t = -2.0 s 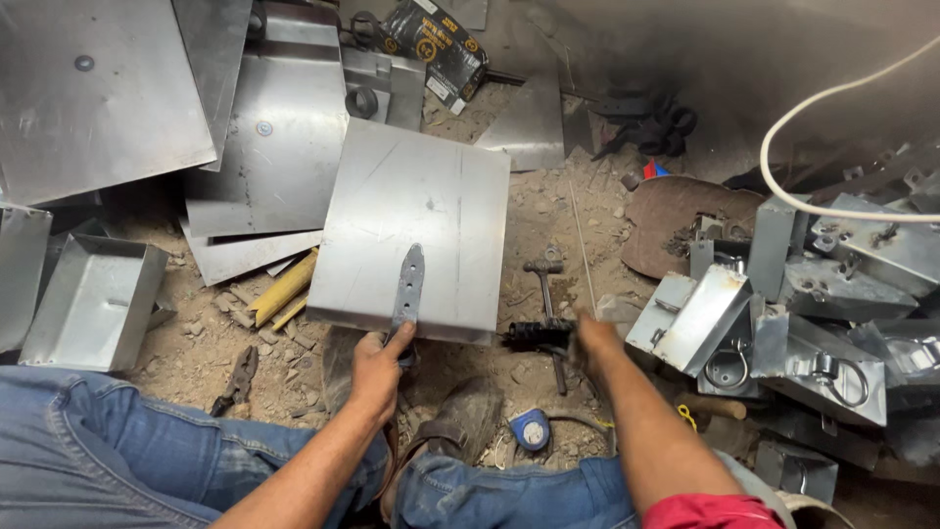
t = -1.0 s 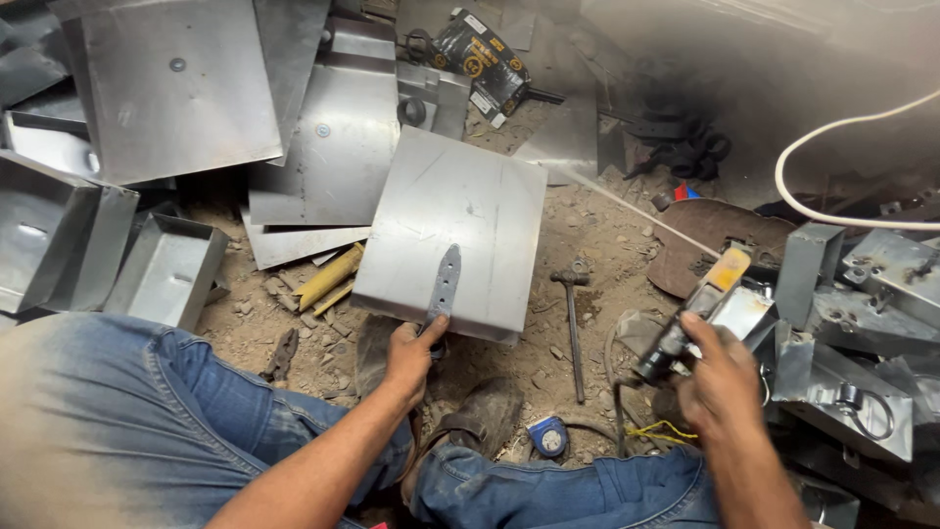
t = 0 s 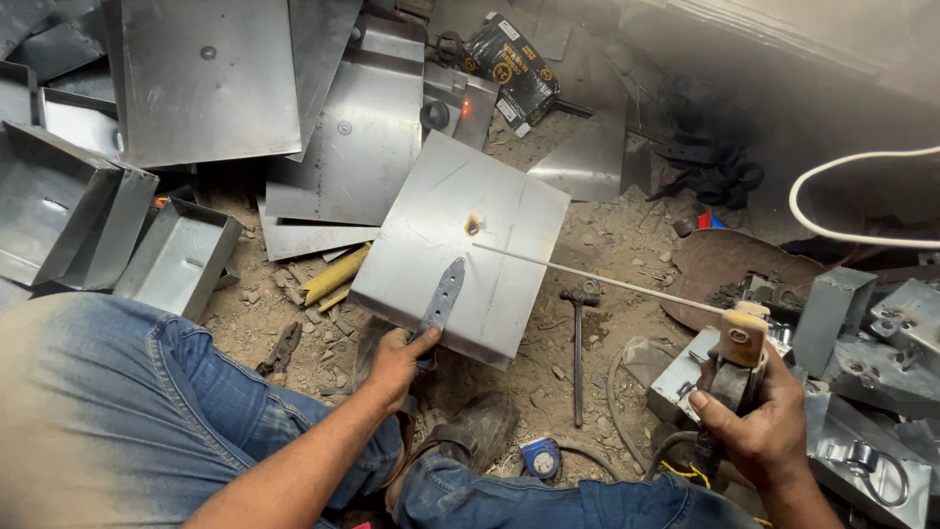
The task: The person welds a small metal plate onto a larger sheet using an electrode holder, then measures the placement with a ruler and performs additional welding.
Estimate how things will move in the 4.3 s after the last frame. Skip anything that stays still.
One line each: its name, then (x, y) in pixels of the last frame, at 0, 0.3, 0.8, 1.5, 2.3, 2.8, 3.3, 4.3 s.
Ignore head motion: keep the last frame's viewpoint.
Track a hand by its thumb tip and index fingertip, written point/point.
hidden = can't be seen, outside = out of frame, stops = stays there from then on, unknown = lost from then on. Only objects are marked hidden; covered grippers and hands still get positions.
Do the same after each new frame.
welding electrode holder with rod: (731, 375) (720, 369) (719, 364) (725, 358) (719, 357) (713, 378) (715, 355) (725, 362)
right hand: (698, 396)/(717, 354) (687, 393)/(705, 352) (689, 387)/(705, 350) (692, 379)/(707, 335) (688, 380)/(704, 324) (688, 395)/(711, 335) (694, 381)/(709, 340) (691, 379)/(702, 360)

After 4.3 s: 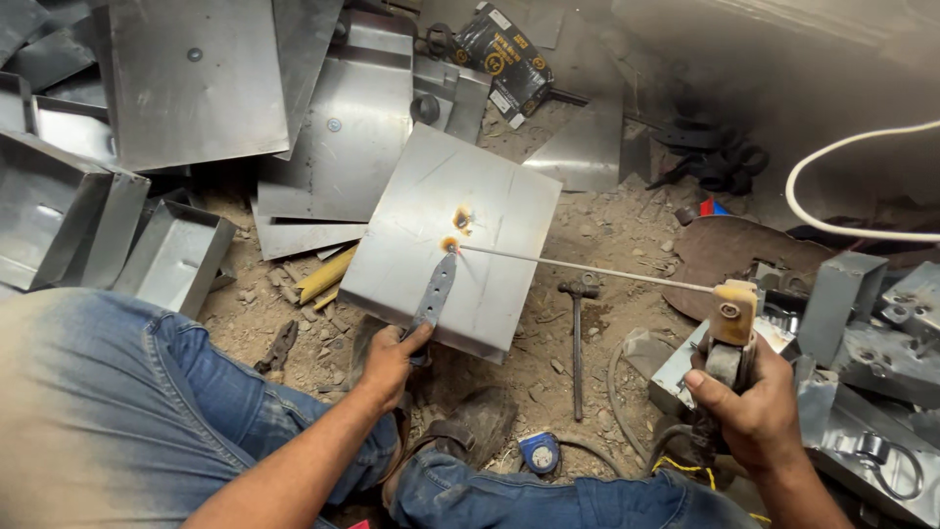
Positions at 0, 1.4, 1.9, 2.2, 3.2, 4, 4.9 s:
welding electrode holder with rod: (727, 357) (723, 378) (718, 368) (723, 362) (721, 360) (722, 360) (721, 378)
left hand: (427, 326)/(433, 325) (430, 330)/(435, 326) (432, 330)/(436, 323) (430, 329)/(431, 324) (433, 331)/(439, 327) (431, 326)/(453, 328) (433, 330)/(434, 328)
right hand: (691, 374)/(703, 355) (689, 397)/(704, 362) (687, 391)/(703, 357) (692, 388)/(704, 360) (688, 382)/(704, 355) (691, 383)/(706, 361) (685, 392)/(697, 366)

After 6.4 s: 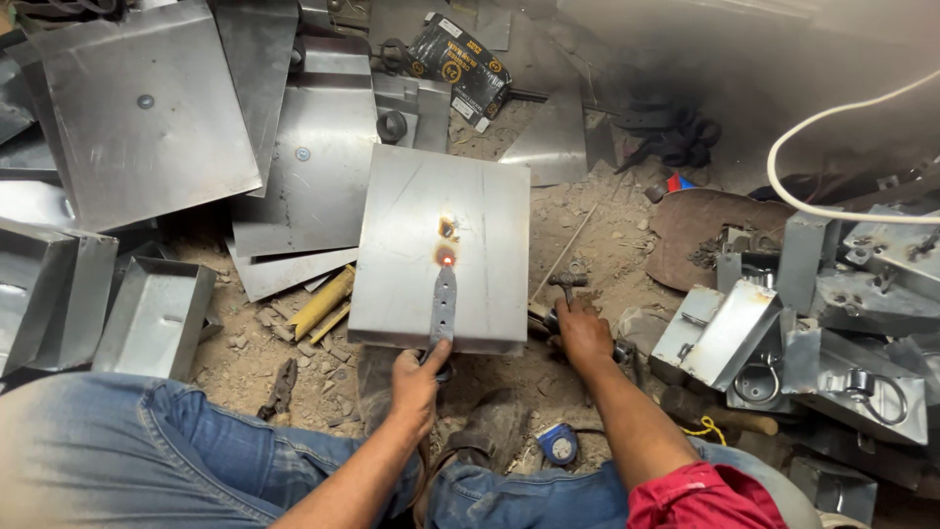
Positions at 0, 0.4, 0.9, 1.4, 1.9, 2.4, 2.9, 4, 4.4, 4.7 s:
welding electrode holder with rod: (555, 322) (554, 322) (552, 336) (558, 356) stops
blue and white tape measure: (558, 445) (558, 445) (558, 445) (558, 445) (558, 445) (548, 435) (537, 423) (608, 356) stops
left hand: (446, 340)/(448, 341) (448, 342)/(450, 349) (444, 340)/(446, 341) (441, 333)/(443, 337) (440, 336)/(441, 336) (436, 339)/(427, 334) (423, 372)/(418, 358) (433, 348)/(406, 345) (440, 337)/(435, 339) (441, 338)/(434, 338)
right hand: (556, 339)/(564, 307) (560, 343)/(569, 317) (558, 332)/(574, 293) (509, 317)/(502, 325) (522, 319)/(511, 324) (558, 457)/(541, 408) (525, 442)/(541, 409) (587, 352)/(592, 341) stops

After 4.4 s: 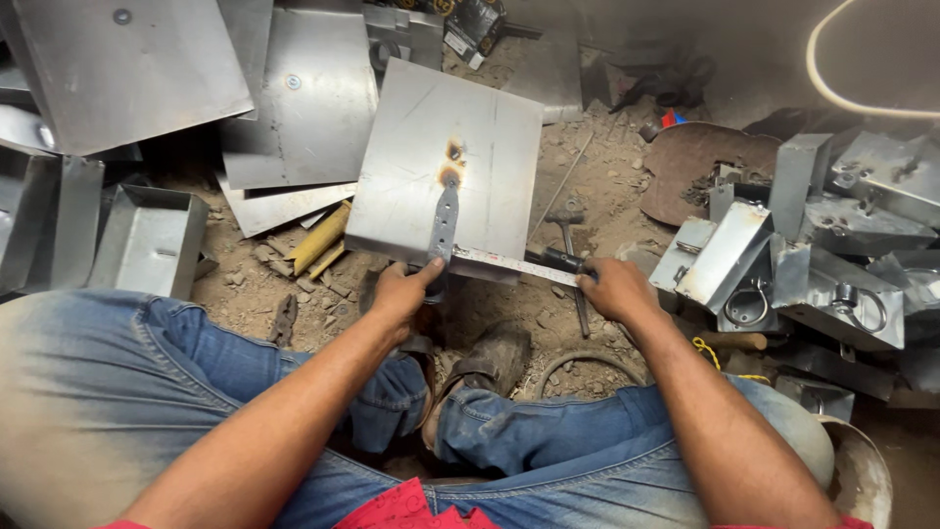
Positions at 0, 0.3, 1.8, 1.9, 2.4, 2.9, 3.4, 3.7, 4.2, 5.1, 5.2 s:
blue and white tape measure: (596, 281) (596, 281) (596, 279) (596, 279) (597, 278) (579, 306) (344, 289) (236, 209) (268, 213) (276, 215) (276, 215)
left hand: (439, 260)/(433, 265) (440, 261)/(432, 265) (423, 286)/(345, 209) (425, 286)/(345, 209) (431, 287)/(344, 210) (483, 294)/(459, 269) (345, 223)/(362, 244) (275, 213)/(270, 209) (306, 217)/(295, 222) (310, 217)/(303, 223) (310, 218)/(303, 224)
right hand: (580, 280)/(584, 271) (579, 281)/(581, 270) (580, 279)/(583, 269) (580, 279)/(583, 269) (580, 278)/(583, 267) (547, 283)/(545, 289) (448, 299)/(440, 284) (508, 265)/(524, 245) (502, 270)/(527, 258) stops

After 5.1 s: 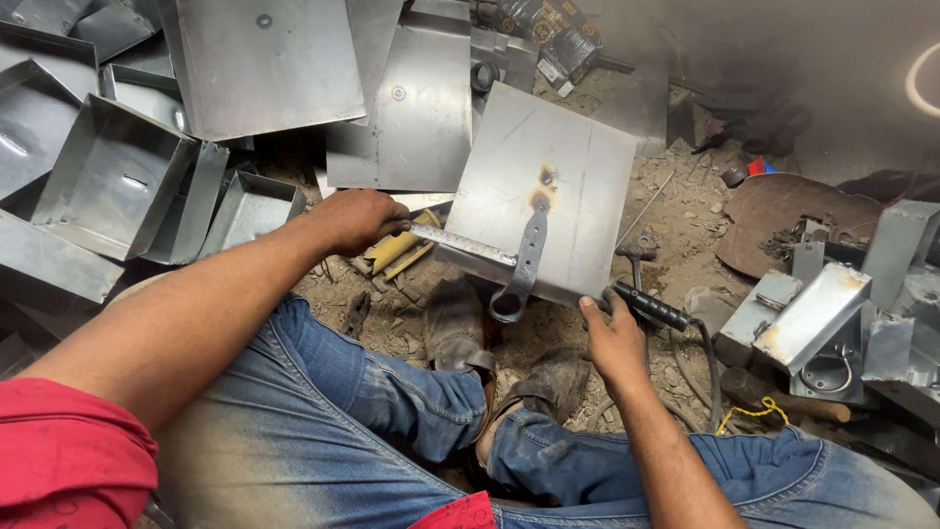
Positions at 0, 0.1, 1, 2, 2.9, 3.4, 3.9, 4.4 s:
blue and white tape measure: (379, 222) (378, 222) (390, 181) (392, 182) (520, 274) (705, 290) (695, 280) (691, 282)
left hand: (408, 227)/(397, 231) (407, 228)/(397, 232) (416, 189)/(404, 194) (417, 193)/(410, 195) (512, 213)/(522, 236) (578, 320)/(561, 304) (515, 315)/(483, 297) (525, 319)/(499, 297)
right hand: (585, 301)/(609, 290) (585, 299)/(608, 289) (582, 299)/(603, 288) (584, 299)/(602, 291) (530, 306)/(552, 243) (675, 285)/(677, 278) (671, 279)/(674, 276) (670, 280)/(671, 273)

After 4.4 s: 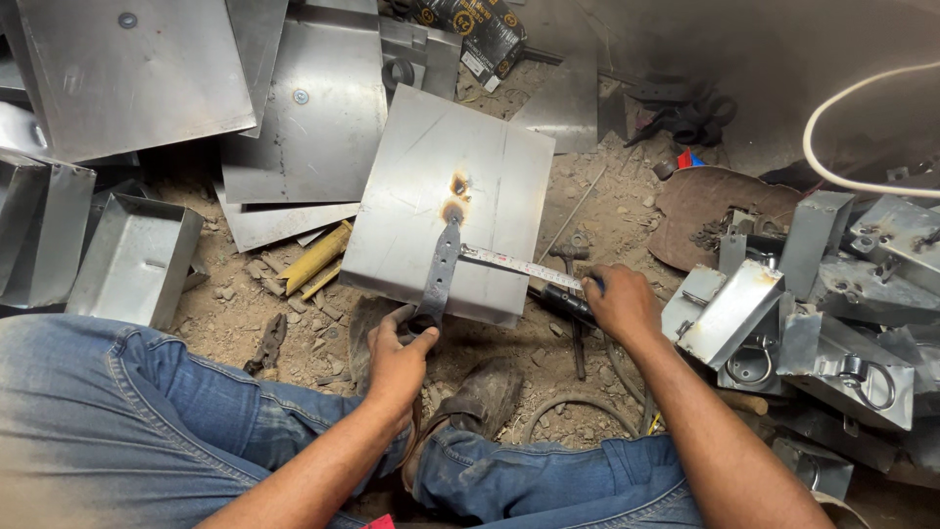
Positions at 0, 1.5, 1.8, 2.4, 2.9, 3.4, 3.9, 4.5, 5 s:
square steel sheet: (451, 201) (451, 201) (451, 201) (451, 201) (444, 197) (442, 198) (438, 197) (431, 209) (479, 180)
perforated metal bracket with ring socket: (439, 273) (439, 273) (439, 273) (439, 273) (427, 274) (422, 273) (421, 273) (436, 270) (522, 279)
blue and white tape measure: (598, 287) (567, 354) (543, 390) (523, 393) stops
left hand: (434, 331)/(410, 308) (423, 328)/(394, 307) (423, 330)/(393, 310) (401, 309)/(364, 301) (360, 261)/(341, 258) (358, 248)/(328, 233) (343, 237)/(322, 221) (303, 205)/(312, 178) (355, 210)/(346, 203)
right hand: (585, 282)/(589, 274) (556, 372)/(562, 354) (539, 402)/(535, 372) (552, 286)/(564, 275) (468, 320)/(478, 255) (481, 307)/(475, 252) (484, 291)/(475, 251) (514, 245)/(513, 240) (595, 263)/(595, 244)

